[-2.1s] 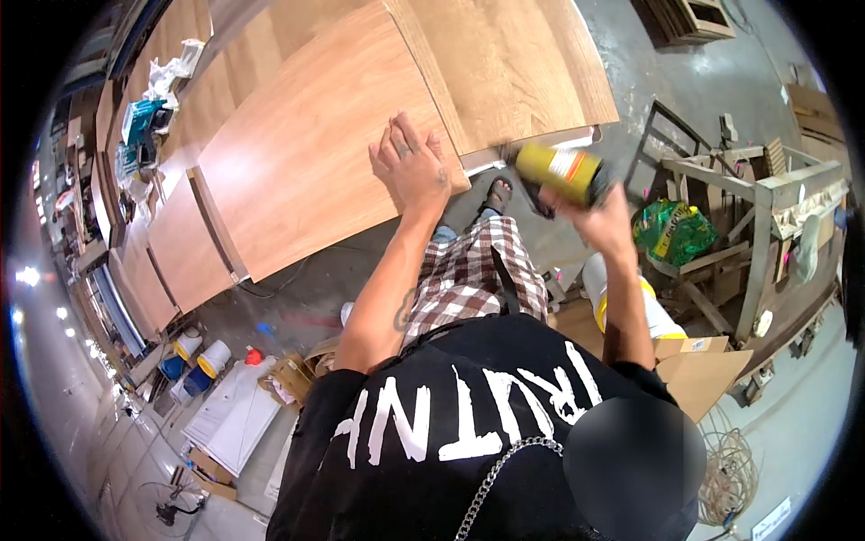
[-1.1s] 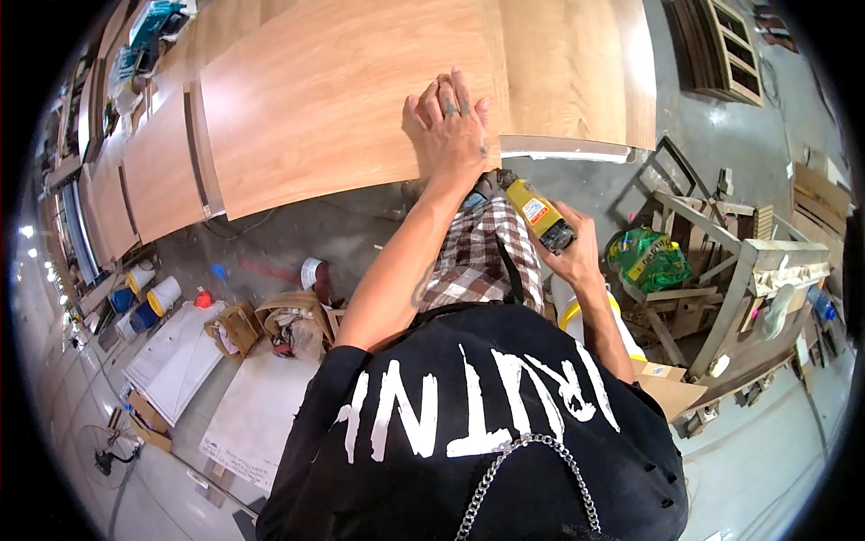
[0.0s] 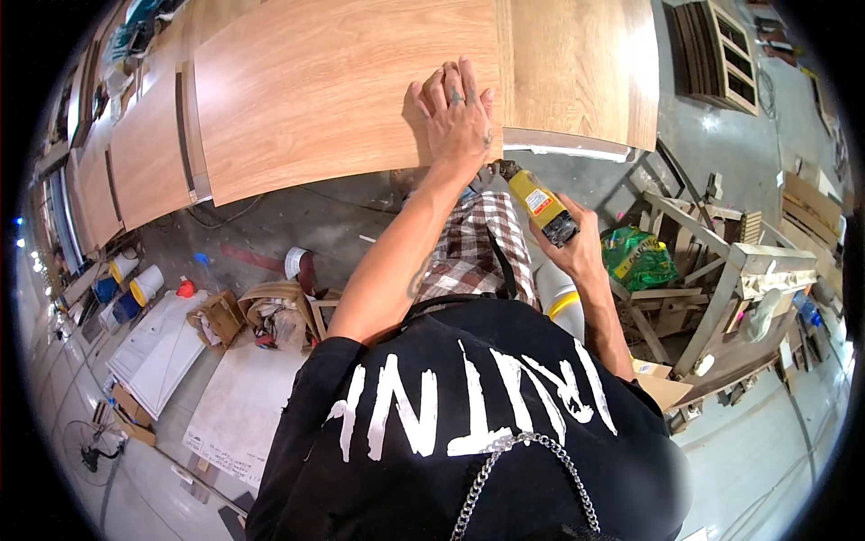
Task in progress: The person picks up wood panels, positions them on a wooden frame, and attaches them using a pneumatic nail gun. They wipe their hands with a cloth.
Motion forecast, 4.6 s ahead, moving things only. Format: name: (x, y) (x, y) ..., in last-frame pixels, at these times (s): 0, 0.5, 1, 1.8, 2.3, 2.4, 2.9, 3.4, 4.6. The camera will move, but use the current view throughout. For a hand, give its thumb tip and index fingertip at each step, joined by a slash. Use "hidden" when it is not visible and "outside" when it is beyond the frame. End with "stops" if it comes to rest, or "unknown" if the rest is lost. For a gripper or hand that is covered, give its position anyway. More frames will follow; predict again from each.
yellow and black pneumatic nail gun: (538, 203) (594, 200) (710, 89) outside outside outside outside outside (306, 304)
left hand: (489, 95)/(463, 61) (465, 87)/(451, 52) outside outside outside outside outside outside (259, 155)/(258, 123)
right hand: (533, 224)/(544, 202) (577, 221)/(589, 202) (690, 111)/(717, 61) outside outside outside outside outside (290, 302)/(307, 305)

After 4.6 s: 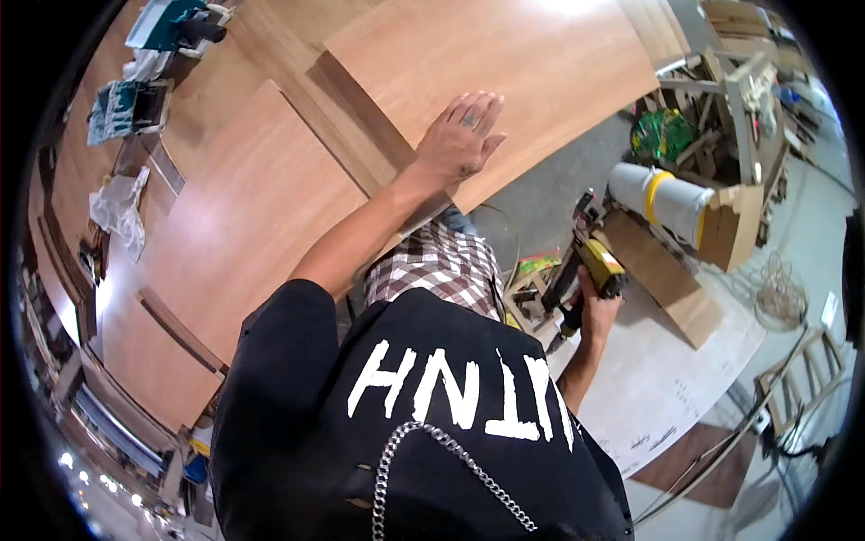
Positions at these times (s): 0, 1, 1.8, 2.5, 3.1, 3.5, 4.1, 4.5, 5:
yellow and black pneumatic nail gun: (596, 264) (506, 259) (487, 248) (495, 257) (488, 256) stops
left hand: (505, 139)/(505, 101) (517, 132)/(510, 95) (526, 144)/(528, 105) stops
right hand: (583, 271)/(589, 268) (493, 264)/(500, 258) (471, 259)/(486, 248) (476, 265)/(490, 254) (469, 265)/(484, 253) stops

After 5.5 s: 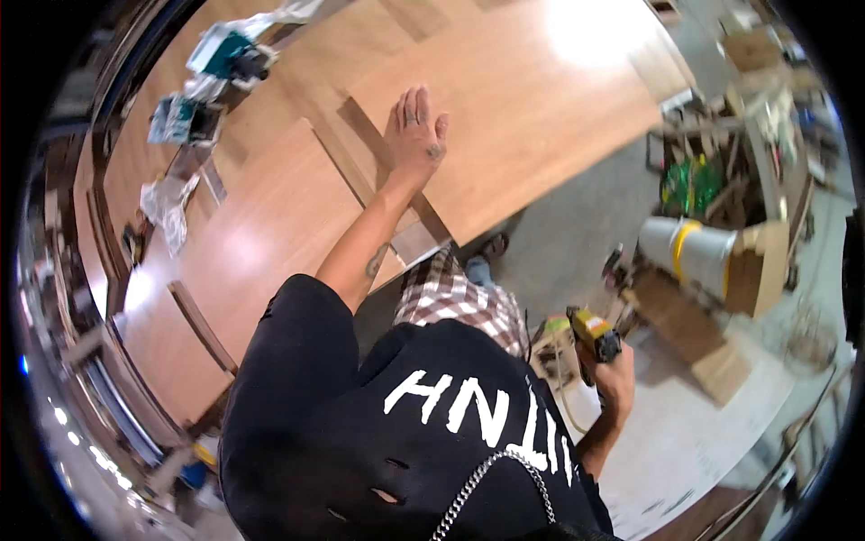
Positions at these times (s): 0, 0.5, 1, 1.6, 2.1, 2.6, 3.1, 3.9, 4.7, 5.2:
yellow and black pneumatic nail gun: (592, 335) (492, 74) (318, 65) (321, 67) (319, 67) (316, 72) (361, 50) (656, 25) (654, 37) (654, 37)
wood panel with frame backing: (520, 108) (520, 108) (520, 108) (520, 108) (520, 108) (520, 108) (520, 108) (534, 92) (522, 108) (560, 76)
left hand: (446, 115)/(425, 88) (436, 94)/(404, 69) (450, 104)/(434, 82) (443, 99)/(431, 78) (449, 97)/(431, 74) (449, 101)/(426, 74) (442, 101)/(424, 80) (462, 210)/(460, 212) (467, 276)/(475, 267) (337, 220)/(322, 173)
right hand: (579, 343)/(589, 332) (496, 114)/(531, 78) (334, 77)/(353, 66) (337, 74)/(355, 60) (336, 73)/(352, 60) (332, 79)/(352, 63) (374, 54)/(393, 42) (642, 45)/(642, 36) (671, 108)/(670, 117) (703, 87)/(691, 84)

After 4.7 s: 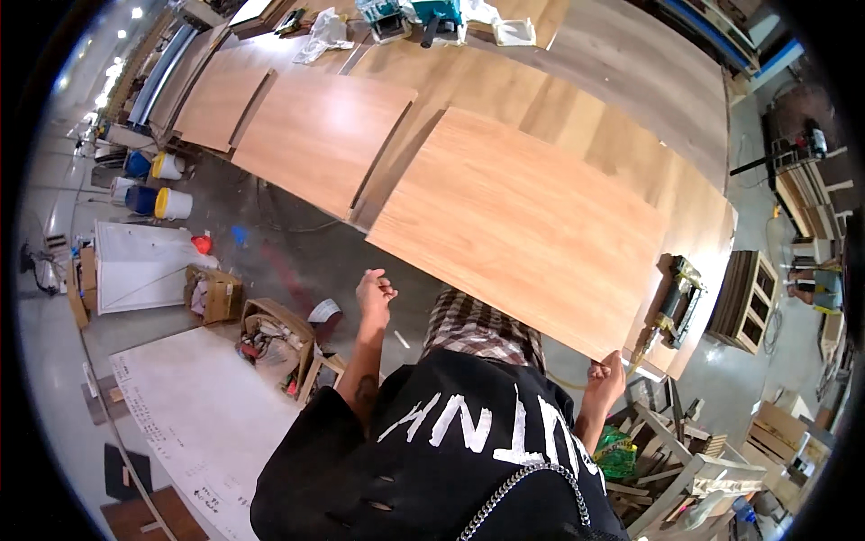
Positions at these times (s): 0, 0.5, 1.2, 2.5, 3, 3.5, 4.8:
wood panel with frame backing: (520, 230) (528, 213) (596, 163) (486, 184) stops
wood panel with frame backing: (322, 135) (322, 135) (322, 135) (322, 135) (322, 135) (305, 168) (336, 103)
left hand: (371, 267)/(382, 271) (352, 146)/(379, 120) (351, 33)/(379, 32) (239, 171)/(241, 175) (235, 169)/(238, 168) (216, 193)/(234, 191) (258, 52)/(274, 57)
right hand: (620, 354)/(611, 358) (656, 361)/(655, 355) (697, 279)/(703, 263) (382, 247)/(411, 230) (354, 236)/(394, 231) (358, 253)/(392, 258) (400, 86)/(418, 97)

